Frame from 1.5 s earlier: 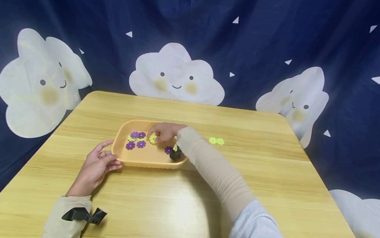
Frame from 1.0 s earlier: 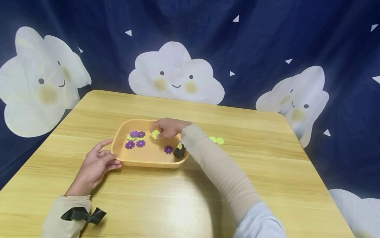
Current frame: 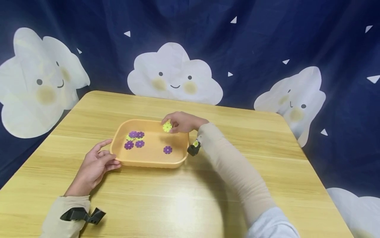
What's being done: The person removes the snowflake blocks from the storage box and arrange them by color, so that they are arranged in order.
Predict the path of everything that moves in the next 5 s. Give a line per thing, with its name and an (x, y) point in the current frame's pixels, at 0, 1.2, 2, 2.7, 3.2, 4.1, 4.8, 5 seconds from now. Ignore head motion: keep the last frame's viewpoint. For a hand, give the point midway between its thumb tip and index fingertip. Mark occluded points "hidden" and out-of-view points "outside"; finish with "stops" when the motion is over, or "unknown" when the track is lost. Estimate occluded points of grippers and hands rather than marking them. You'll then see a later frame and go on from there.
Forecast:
yellow snowflake block: (167, 127) (198, 127) (217, 133) (225, 138) (226, 139) (224, 141) hidden hidden
right hand: (164, 129) (196, 128) (215, 134) (223, 140) (225, 141) (224, 141) (212, 135) (207, 132)

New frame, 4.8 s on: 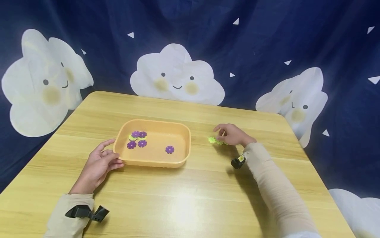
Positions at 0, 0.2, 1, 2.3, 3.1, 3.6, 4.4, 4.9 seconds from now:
dark purple snowflake block: (142, 134) (142, 134) (142, 134) (142, 134) (149, 140) hidden hidden hidden
right hand: (214, 135) (209, 133) (186, 121) (144, 128) (140, 134) (142, 142) (141, 144) (144, 148)

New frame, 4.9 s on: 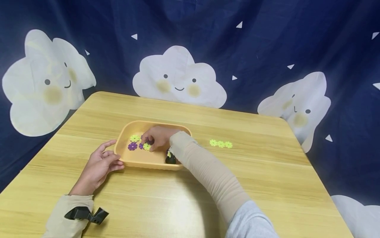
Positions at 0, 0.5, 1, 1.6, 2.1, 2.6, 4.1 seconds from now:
yellow snowflake block: (147, 146) (149, 145) (151, 141) (159, 133) (173, 128) (192, 128) (228, 136)
right hand: (145, 149) (148, 147) (149, 141) (156, 133) (170, 129) (191, 129) (227, 137)

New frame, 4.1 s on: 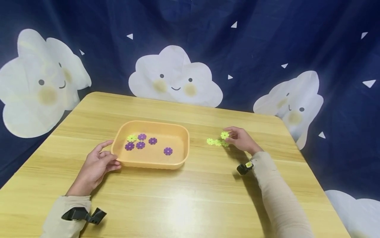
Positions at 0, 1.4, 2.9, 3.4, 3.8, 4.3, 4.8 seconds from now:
yellow snowflake block: (224, 135) (234, 143) stops
right hand: (224, 135) (233, 143) (222, 132) (208, 129) (195, 126) (180, 125) (162, 123)

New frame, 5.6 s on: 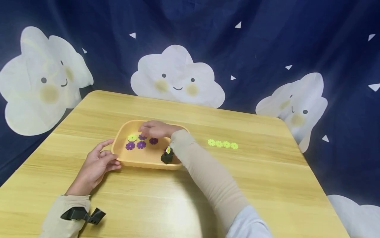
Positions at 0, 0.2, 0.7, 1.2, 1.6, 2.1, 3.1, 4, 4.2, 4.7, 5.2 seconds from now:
yellow snowflake block: hidden hidden (141, 137) (140, 138) (143, 142) (145, 143) (148, 138) (161, 130) (166, 129) (181, 126) (200, 128)
dark purple snowflake block: (154, 141) (154, 141) (160, 142) (164, 143) stops
light purple snowflake block: (142, 137) (142, 137) (152, 140) (156, 142) stops
right hand: (138, 131) (137, 134) (142, 133) (140, 138) (141, 142) (142, 145) (145, 140) (158, 131) (162, 130) (179, 127) (198, 128)

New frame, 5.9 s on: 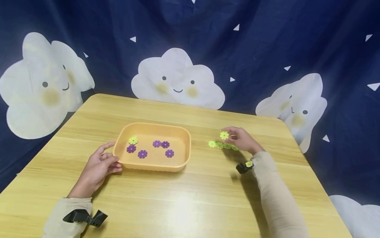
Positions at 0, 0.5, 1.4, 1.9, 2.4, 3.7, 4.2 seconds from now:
yellow snowflake block: (224, 135) (236, 141) (243, 146) (243, 147) (242, 147) (242, 148) hidden
right hand: (223, 136) (235, 141) (243, 147) (242, 147) (241, 147) (221, 134) (206, 130)

